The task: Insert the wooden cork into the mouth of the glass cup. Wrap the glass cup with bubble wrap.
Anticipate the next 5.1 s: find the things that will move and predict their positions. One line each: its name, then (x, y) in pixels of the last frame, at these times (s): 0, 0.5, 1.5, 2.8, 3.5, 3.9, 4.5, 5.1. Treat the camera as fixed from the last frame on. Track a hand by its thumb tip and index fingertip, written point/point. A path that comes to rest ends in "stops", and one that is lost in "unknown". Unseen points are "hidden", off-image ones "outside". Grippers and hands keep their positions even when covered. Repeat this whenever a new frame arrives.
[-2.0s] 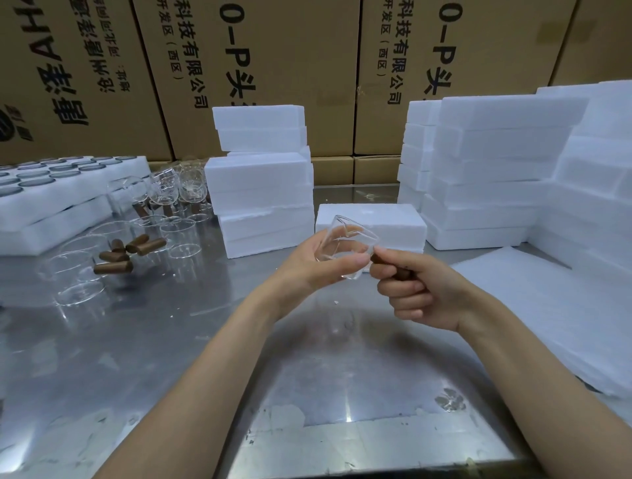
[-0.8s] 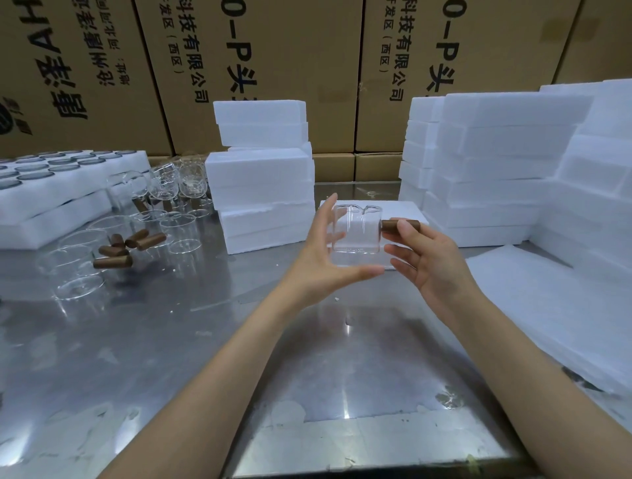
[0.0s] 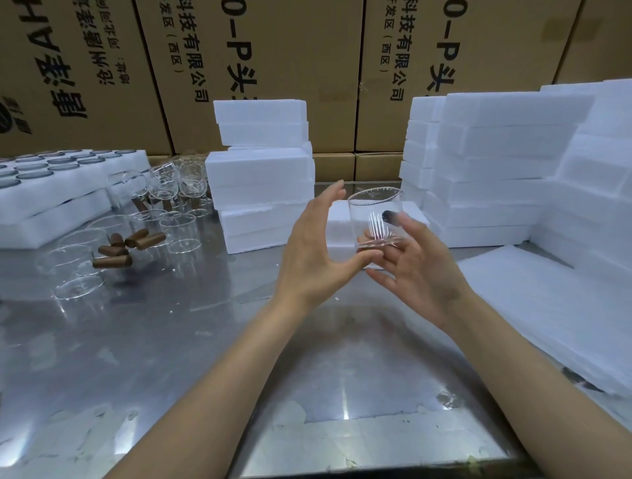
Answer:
glass cup with wooden handle: (375, 217) (374, 217) (373, 222) (378, 216) (356, 234) (366, 268) (365, 273) (366, 275)
left hand: (381, 248)/(345, 184) (363, 238)/(350, 194) (359, 239)/(351, 190) (386, 243)/(347, 175) (357, 231)/(352, 217) (368, 271)/(357, 242) (362, 259)/(348, 238) (368, 274)/(359, 244)
right hand: (393, 217)/(364, 228) (401, 203)/(369, 221) (372, 230)/(373, 218) (393, 220)/(367, 225) (412, 206)/(397, 218) (414, 245)/(403, 252) (448, 248)/(452, 243) (468, 250)/(462, 241)

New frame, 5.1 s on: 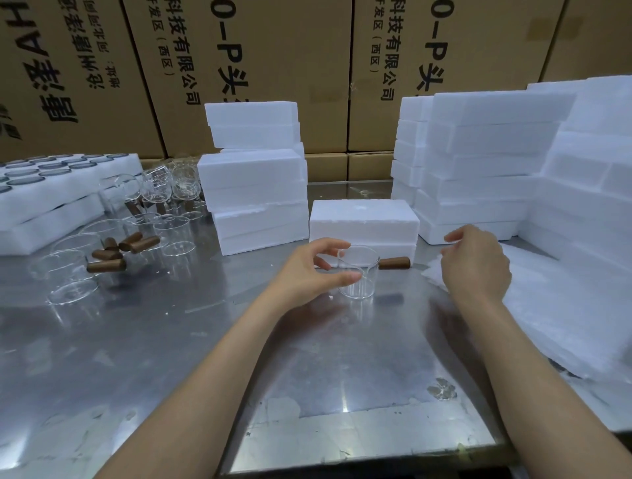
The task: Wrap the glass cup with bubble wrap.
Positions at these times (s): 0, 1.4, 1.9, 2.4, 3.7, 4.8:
glass cup with wooden handle: (357, 273) (359, 277) (359, 277) (359, 277) (343, 268) (345, 234)
bubble wrap sheet: (536, 301) (335, 213) (348, 191) (334, 194) (343, 217) (342, 207)
left hand: (361, 271)/(351, 243) (319, 231)/(334, 228) (293, 215)/(291, 198) (361, 221)/(384, 198) (324, 221)/(320, 228) (348, 212)/(348, 203)
right hand: (458, 246)/(452, 238) (417, 211)/(406, 231) (399, 210)/(403, 214) (396, 235)/(391, 235) (370, 241)/(385, 257) (369, 222)/(379, 222)

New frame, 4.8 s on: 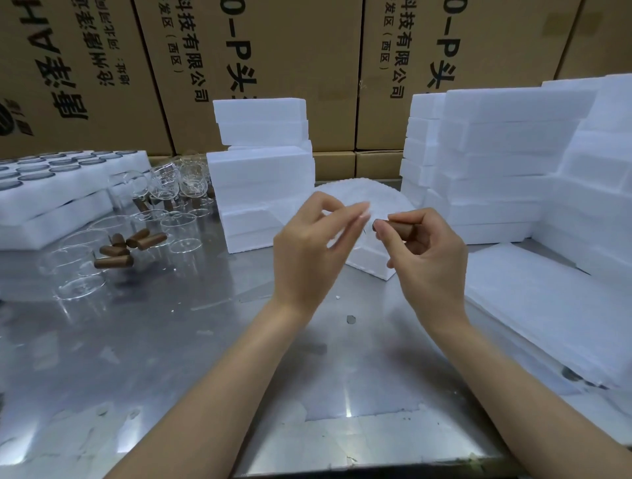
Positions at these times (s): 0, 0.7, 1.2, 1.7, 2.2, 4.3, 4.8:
glass cup with wooden handle: (354, 233) (375, 216) (359, 226) (359, 239) (365, 231) (359, 247) (340, 236)
bubble wrap sheet: (354, 205) (371, 206) (340, 208) (356, 219) (388, 228) (394, 254) (362, 238)
left hand: (358, 210)/(358, 201) (347, 206)/(349, 189) (426, 252)/(437, 236) (270, 179)/(300, 170) (322, 193)/(371, 222) (379, 272)/(369, 219) (357, 246)/(345, 221)
right hand: (379, 221)/(389, 222) (406, 210)/(396, 218) (390, 246)/(393, 240) (393, 227)/(385, 225) (413, 232)/(400, 227) (403, 239)/(404, 242) (386, 226)/(378, 225)

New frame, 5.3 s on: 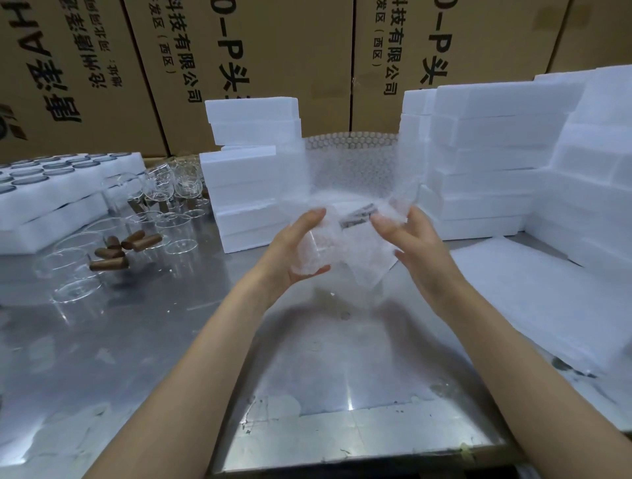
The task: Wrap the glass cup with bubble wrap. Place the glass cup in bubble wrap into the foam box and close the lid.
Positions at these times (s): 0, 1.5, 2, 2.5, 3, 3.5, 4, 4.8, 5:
glass cup with wooden handle: (318, 245) (339, 281) (340, 280) (346, 278) (348, 280) stops
bubble wrap sheet: (351, 217) (336, 273) (338, 277) (344, 278) (348, 281) (347, 281) (354, 279) stops
white foam box lid: (355, 208) (355, 208) (355, 208) (355, 208) (355, 208) (355, 208) (355, 208) (354, 220) (354, 222)
white foam box base: (360, 252) (360, 252) (360, 252) (360, 252) (360, 252) (360, 252) (360, 252) (352, 255) (355, 265)
left hand: (327, 213)/(335, 218) (359, 261)/(363, 248) (345, 241)/(344, 263) (359, 250)/(347, 255) (371, 277)/(352, 282) (352, 265)/(347, 276) (292, 220)/(311, 223) (311, 238)/(312, 236) (315, 243)/(312, 231)
right hand: (368, 218)/(377, 204) (358, 264)/(356, 285) (352, 256)/(363, 282) (378, 251)/(355, 249) (380, 267)/(348, 260) (373, 268)/(345, 268) (411, 223)/(407, 213) (413, 213)/(418, 221) (402, 215)/(412, 216)

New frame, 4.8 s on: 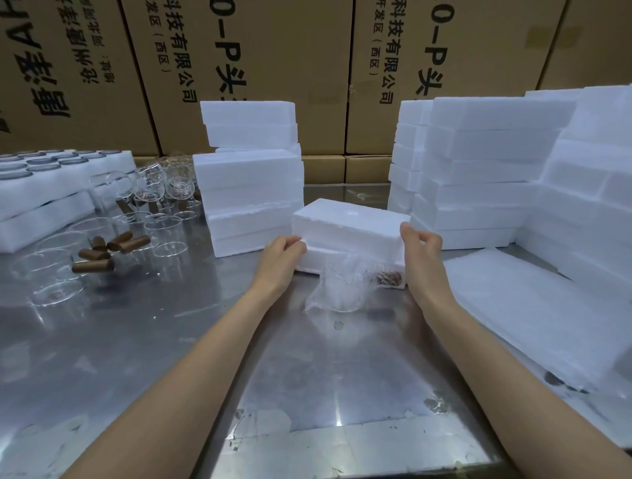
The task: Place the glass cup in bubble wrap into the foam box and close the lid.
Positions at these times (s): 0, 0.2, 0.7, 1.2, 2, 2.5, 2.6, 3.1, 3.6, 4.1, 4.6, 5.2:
glass cup with wooden handle: (346, 284) (346, 284) (346, 284) (350, 298) (339, 231) (327, 248) (326, 250) (333, 255) (333, 255) (333, 255) hidden hidden
bubble wrap sheet: (351, 283) (351, 283) (351, 283) (347, 299) (339, 231) (328, 249) (327, 250) (342, 255) (342, 255) (342, 255) hidden hidden
white foam box lid: (351, 228) (351, 230) (361, 230) (371, 228) (371, 228) (371, 228) (371, 228) (371, 228) (360, 206) (358, 211) (351, 245) (349, 243)
white foam box base: (348, 264) (350, 274) (356, 268) (338, 266) (350, 278) (349, 281) (346, 282) (355, 277) (355, 277) (355, 277) (355, 287) (352, 283)
left hand: (306, 244)/(306, 242) (309, 249)/(306, 238) (308, 255)/(309, 237) (294, 253)/(297, 239) (303, 258)/(303, 232) (307, 258)/(311, 242) (305, 256)/(312, 243) (292, 226)/(305, 242) (302, 212)/(321, 220) (286, 196)/(295, 220) (301, 231)/(290, 246) (298, 227)/(310, 236)
right hand: (408, 222)/(413, 230) (398, 224)/(407, 226) (408, 222)/(399, 223) (339, 305)/(347, 289) (319, 234)/(333, 199) (310, 253)/(322, 222) (309, 252)/(323, 222) (427, 210)/(433, 199) (428, 195)/(423, 208) (424, 205)/(426, 201) (405, 224)/(407, 228) (396, 214)/(400, 234)

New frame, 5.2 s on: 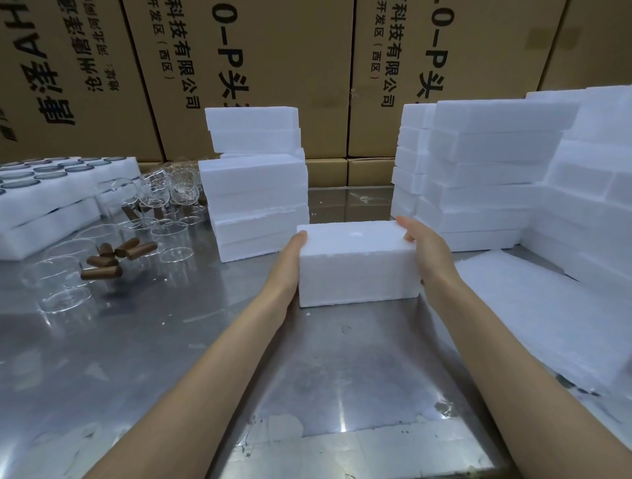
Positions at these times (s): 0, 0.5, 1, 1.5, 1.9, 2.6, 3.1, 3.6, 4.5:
white foam box lid: (357, 248) (358, 246) (367, 234) (372, 210) (365, 203) (360, 195) stops
white foam box base: (358, 287) (359, 286) (369, 270) (373, 238) (367, 228) (362, 221) stops
left hand: (304, 232)/(315, 241) (315, 221)/(319, 236) (360, 261)/(327, 220) (369, 229)/(326, 195) (362, 219)/(317, 194) (350, 209)/(319, 202) (350, 210)/(312, 199) (377, 248)/(337, 212) (217, 244)/(206, 228)
right hand: (401, 217)/(406, 238) (401, 224)/(403, 236) (413, 221)/(418, 205) (402, 240)/(415, 229) (395, 242)/(404, 226) (390, 241)/(400, 229) (390, 243)/(401, 234) (390, 253)/(395, 242) (387, 266)/(376, 271)

